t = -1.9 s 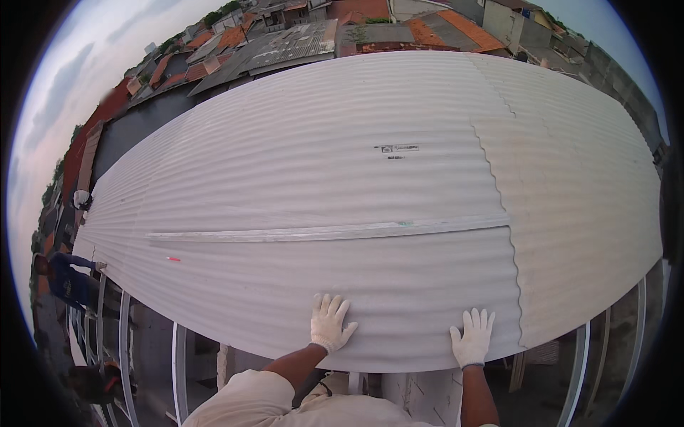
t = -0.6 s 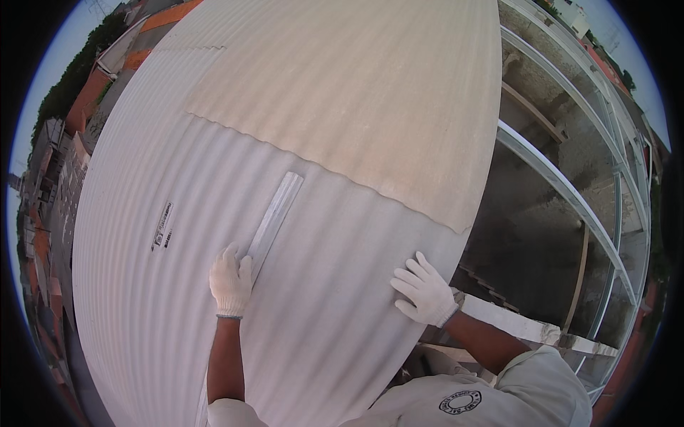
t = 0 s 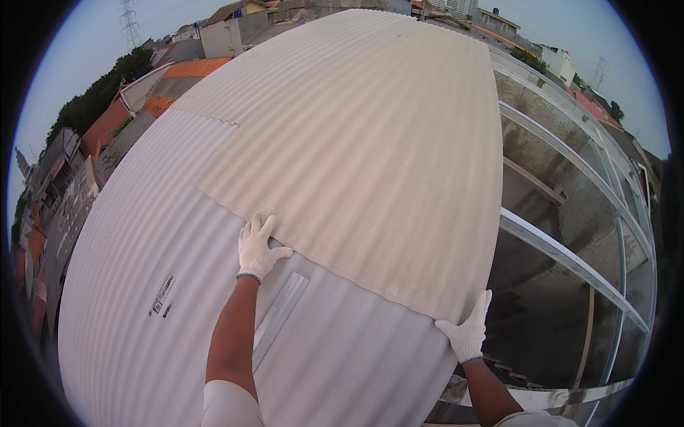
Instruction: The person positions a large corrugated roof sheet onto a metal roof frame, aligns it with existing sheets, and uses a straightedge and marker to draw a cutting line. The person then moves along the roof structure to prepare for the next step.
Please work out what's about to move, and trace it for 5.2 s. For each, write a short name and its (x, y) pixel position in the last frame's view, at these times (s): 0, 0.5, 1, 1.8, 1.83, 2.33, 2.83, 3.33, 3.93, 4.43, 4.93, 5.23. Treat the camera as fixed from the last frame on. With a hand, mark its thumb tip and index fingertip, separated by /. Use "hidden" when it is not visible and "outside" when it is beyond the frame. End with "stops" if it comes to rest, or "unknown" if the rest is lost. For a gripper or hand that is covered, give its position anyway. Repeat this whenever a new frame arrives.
beige corrugated roof sheet: (385, 149) (389, 171) (403, 197) (419, 179) (422, 182) (411, 200) (353, 171) (340, 187) (340, 176) (399, 193) (408, 192) (400, 194)
left hand: (287, 254)/(271, 221) (295, 257)/(282, 223) (299, 256)/(282, 233) (298, 252)/(288, 231) (298, 253)/(287, 232) (297, 251)/(278, 230) (302, 242)/(289, 215) (305, 241)/(288, 212) (303, 242)/(287, 214) (300, 251)/(274, 219) (295, 251)/(274, 232) (299, 249)/(278, 232)
right hand: (440, 324)/(485, 290) (439, 333)/(486, 294) (440, 342)/(481, 293) (444, 338)/(487, 307) (445, 339)/(488, 309) (452, 338)/(489, 311) (463, 320)/(489, 297) (398, 305)/(425, 267) (436, 315)/(463, 279) (453, 343)/(498, 300) (443, 344)/(482, 303) (447, 342)/(484, 301)

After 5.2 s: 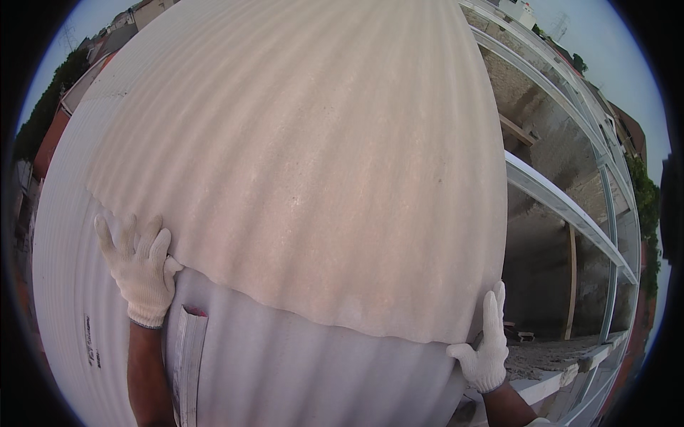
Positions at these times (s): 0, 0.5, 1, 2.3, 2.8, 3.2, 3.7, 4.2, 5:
beige corrugated roof sheet: (329, 128) (326, 90) (318, 71) (322, 88) (328, 57) (326, 58) (339, 40) stops
left hand: (187, 257)/(160, 234) (197, 243)/(177, 208) (206, 219)/(190, 193) (206, 202)/(194, 181) (199, 211)/(180, 190) (174, 321)/(163, 299) outside outside outside
right hand: (441, 351)/(492, 291) (450, 322)/(501, 281) (466, 297)/(510, 260) (473, 287)/(494, 247) (462, 265)/(472, 238) (450, 265)/(459, 238) (439, 257)/(449, 231) (433, 265)/(445, 237) (463, 375)/(481, 341)

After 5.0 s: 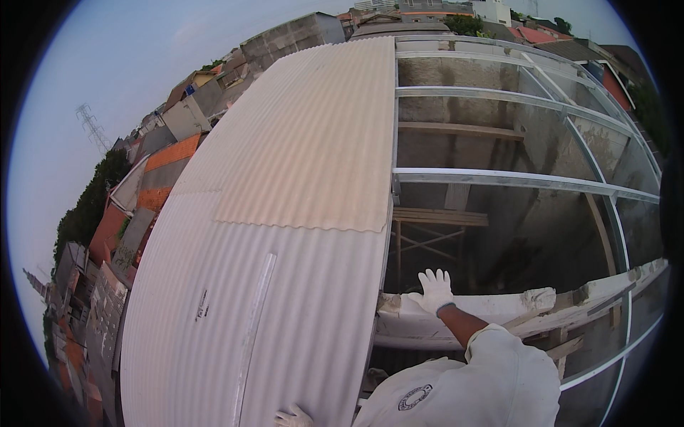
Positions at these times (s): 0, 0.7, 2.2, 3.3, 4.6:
right hand: (410, 294)/(421, 273) (419, 301)/(428, 299) (420, 304)/(429, 301) (379, 261)/(392, 237) (411, 164)/(422, 161)

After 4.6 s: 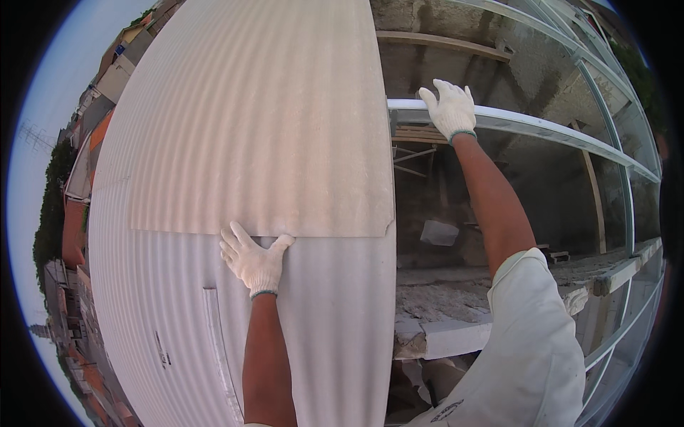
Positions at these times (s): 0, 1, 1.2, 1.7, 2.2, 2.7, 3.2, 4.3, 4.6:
beige corrugated roof sheet: (273, 91) (254, 119) (259, 115) (267, 103) (258, 111) (266, 107) (280, 133) (263, 73) (271, 73)
left hand: (287, 239)/(233, 223) (284, 210)/(275, 202) (282, 210)/(273, 204) (279, 210)/(278, 205) (271, 205)/(272, 212) (312, 208)/(290, 187) (325, 210)/(312, 202) (306, 168)/(297, 164) (264, 163)/(262, 154)
right hand: (421, 95)/(435, 89) (443, 86)/(457, 97) (443, 87)/(456, 99) (438, 86)/(451, 102) (444, 84)/(455, 101) (437, 85)/(451, 98) (435, 83)/(449, 95) (434, 85)/(445, 100) (434, 85)/(447, 101)

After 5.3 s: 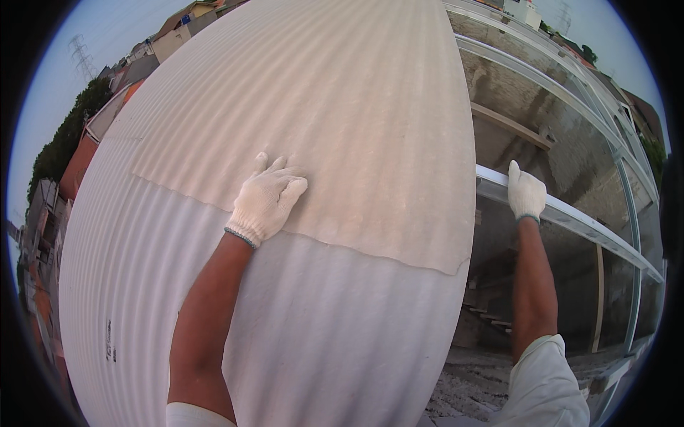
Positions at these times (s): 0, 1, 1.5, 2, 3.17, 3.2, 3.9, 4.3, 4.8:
beige corrugated roof sheet: (331, 96) (335, 83) (340, 89) (322, 91) (323, 82) (324, 82) (328, 78) (322, 81) (307, 70)
left hand: (298, 181)/(300, 181) (310, 190)/(302, 173) (315, 235)/(293, 189) (317, 229)/(296, 181) (274, 197)/(270, 172) (273, 198)/(270, 173) (275, 188)/(267, 161) (274, 181)/(269, 156) (289, 184)/(277, 156)
right hand: (513, 162)/(515, 184) (464, 132)/(473, 149) (458, 118)/(465, 134) (456, 110)/(463, 120) (465, 130)/(469, 145) (464, 130)/(469, 144) (459, 123)/(466, 137) (458, 116)/(467, 129) (460, 129)/(472, 145)

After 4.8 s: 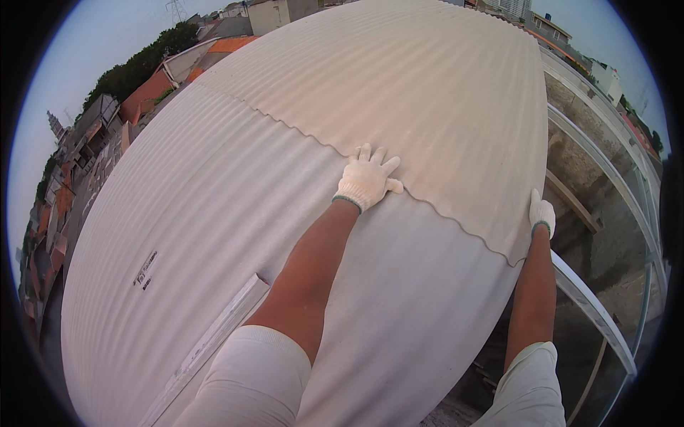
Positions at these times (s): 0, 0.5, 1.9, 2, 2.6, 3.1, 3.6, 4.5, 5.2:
beige corrugated roof sheet: (438, 96) (426, 88) (434, 101) (436, 102) (427, 104) (481, 84) (477, 63) stops
left hand: (399, 184)/(394, 157) (405, 180)/(395, 165) (402, 175)/(401, 155) (403, 174)/(401, 154) (401, 172)/(401, 148) (378, 223)/(366, 195) outside/(292, 419) outside outside/(290, 426)
right hand: (534, 187)/(537, 203) (538, 191)/(539, 207) (547, 185)/(550, 196) (550, 183)/(551, 195) (539, 194)/(548, 200) (511, 231)/(527, 224) (469, 294)/(490, 277) (404, 380)/(427, 358) (399, 385)/(423, 364)

